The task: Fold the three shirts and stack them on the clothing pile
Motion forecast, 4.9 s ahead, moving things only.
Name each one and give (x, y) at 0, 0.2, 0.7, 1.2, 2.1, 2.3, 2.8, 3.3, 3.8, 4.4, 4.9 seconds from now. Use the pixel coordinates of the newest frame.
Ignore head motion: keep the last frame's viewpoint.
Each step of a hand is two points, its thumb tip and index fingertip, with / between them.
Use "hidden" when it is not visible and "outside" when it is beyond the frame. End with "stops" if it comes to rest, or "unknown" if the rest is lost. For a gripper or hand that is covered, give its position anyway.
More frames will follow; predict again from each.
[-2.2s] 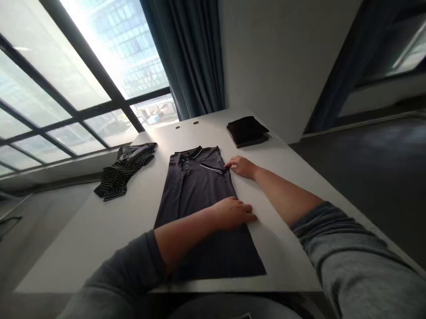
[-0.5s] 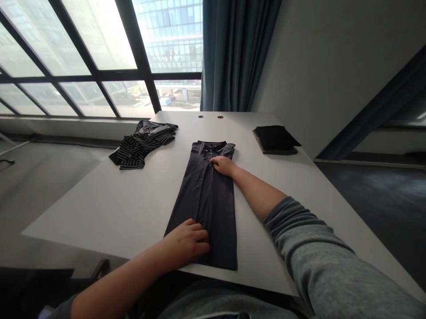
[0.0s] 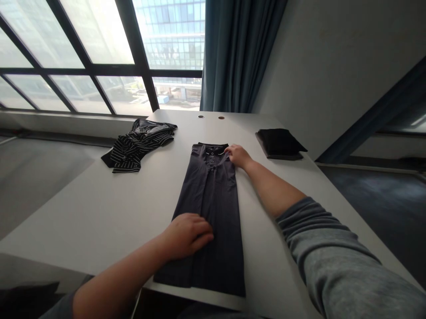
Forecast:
dark gray polo shirt: (209, 197) (208, 201) (212, 197) (212, 195) (208, 197) (209, 196) (208, 198) (208, 202) (208, 209) (211, 211) (211, 212)
left hand: (212, 236)/(210, 236) (214, 182)/(210, 187) (220, 166)/(218, 167) (217, 167)/(214, 169) (210, 179)/(210, 169) (210, 177)/(211, 168) (201, 190)/(205, 178) (189, 226)/(193, 208) (154, 280)/(164, 273) (166, 275)/(170, 274) (166, 269)/(170, 263)
right hand: (230, 154)/(224, 153) (234, 150)/(228, 149) (228, 151)/(226, 153) (222, 151)/(220, 150) (221, 157)/(223, 149) (219, 157)/(223, 149) (221, 180)/(219, 165) (232, 255)/(217, 229) (250, 291)/(236, 288) (258, 291)/(247, 293) (258, 298)/(247, 300)

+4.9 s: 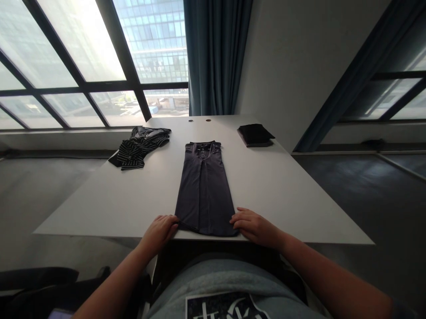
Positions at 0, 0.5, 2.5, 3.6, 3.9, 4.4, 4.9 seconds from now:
dark gray polo shirt: (204, 183) (205, 188) (209, 178) (208, 166) (204, 167) (205, 170) (208, 170)
left hand: (176, 225)/(178, 223) (174, 236)/(181, 236) (183, 160)/(182, 158) (173, 188)/(173, 190) (176, 179)/(171, 188) (173, 162)/(174, 163) (180, 191)/(180, 191)
right hand: (240, 229)/(233, 231) (247, 232)/(238, 233) (235, 199)/(234, 203) (228, 151)/(226, 150) (225, 147)/(221, 145) (237, 153)/(239, 154) (216, 142)/(215, 141)

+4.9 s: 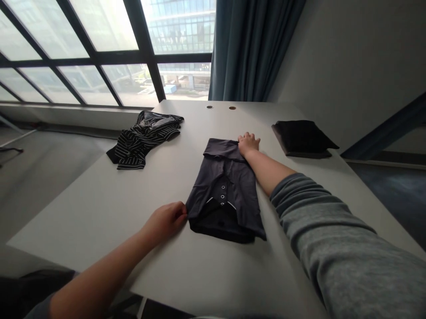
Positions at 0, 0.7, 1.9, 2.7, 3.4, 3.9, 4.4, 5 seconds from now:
left hand: (184, 216)/(184, 217) (182, 217)/(185, 217) (194, 222)/(197, 214) (204, 201)/(203, 203) (216, 220)/(214, 199) (250, 232)/(259, 227) (247, 227)/(248, 230) (262, 240)/(263, 236)
right hand: (240, 142)/(239, 139) (212, 186)/(206, 188) (208, 188)/(199, 181) (211, 181)/(205, 170) (215, 176)/(209, 167) (250, 180)/(239, 176) (243, 180)/(236, 172) (243, 180)/(235, 172)

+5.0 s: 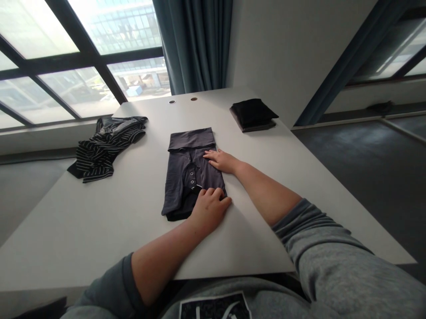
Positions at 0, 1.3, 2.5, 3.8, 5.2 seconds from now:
left hand: (226, 205)/(228, 202) (223, 200)/(226, 185) (222, 216)/(225, 216) (211, 201)/(210, 203) (200, 205)/(200, 207)
right hand: (209, 162)/(202, 157) (210, 162)/(202, 156) (209, 166)/(204, 163) (215, 193)/(210, 189) (193, 161)/(192, 163)

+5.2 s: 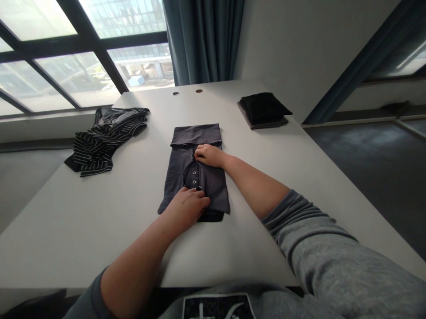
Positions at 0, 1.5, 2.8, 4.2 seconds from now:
dark gray polo shirt: (196, 169) (196, 172) (195, 182) (195, 177)
left hand: (204, 207)/(204, 210) (189, 174)/(189, 170) (162, 239)/(172, 224) (164, 176)/(168, 176)
right hand: (197, 158)/(196, 160) (205, 171)/(197, 168) (228, 233)/(215, 221) (221, 171)/(214, 165)

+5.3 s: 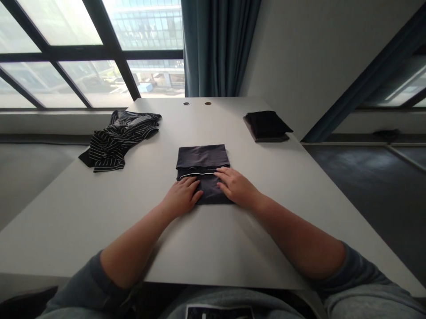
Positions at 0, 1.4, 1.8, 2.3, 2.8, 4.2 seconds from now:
dark gray polo shirt: (204, 174) (204, 171) (204, 172) (205, 171) (205, 171) (210, 192)
left hand: (201, 191)/(201, 183) (180, 198)/(188, 185) (201, 207)/(205, 195) (186, 198)/(190, 185) (178, 196)/(186, 187) (183, 179)/(182, 179)
right hand: (218, 184)/(212, 175) (234, 191)/(222, 186) (233, 191)/(222, 187) (235, 191)/(222, 187) (236, 191)/(224, 187) (231, 176)/(230, 174)

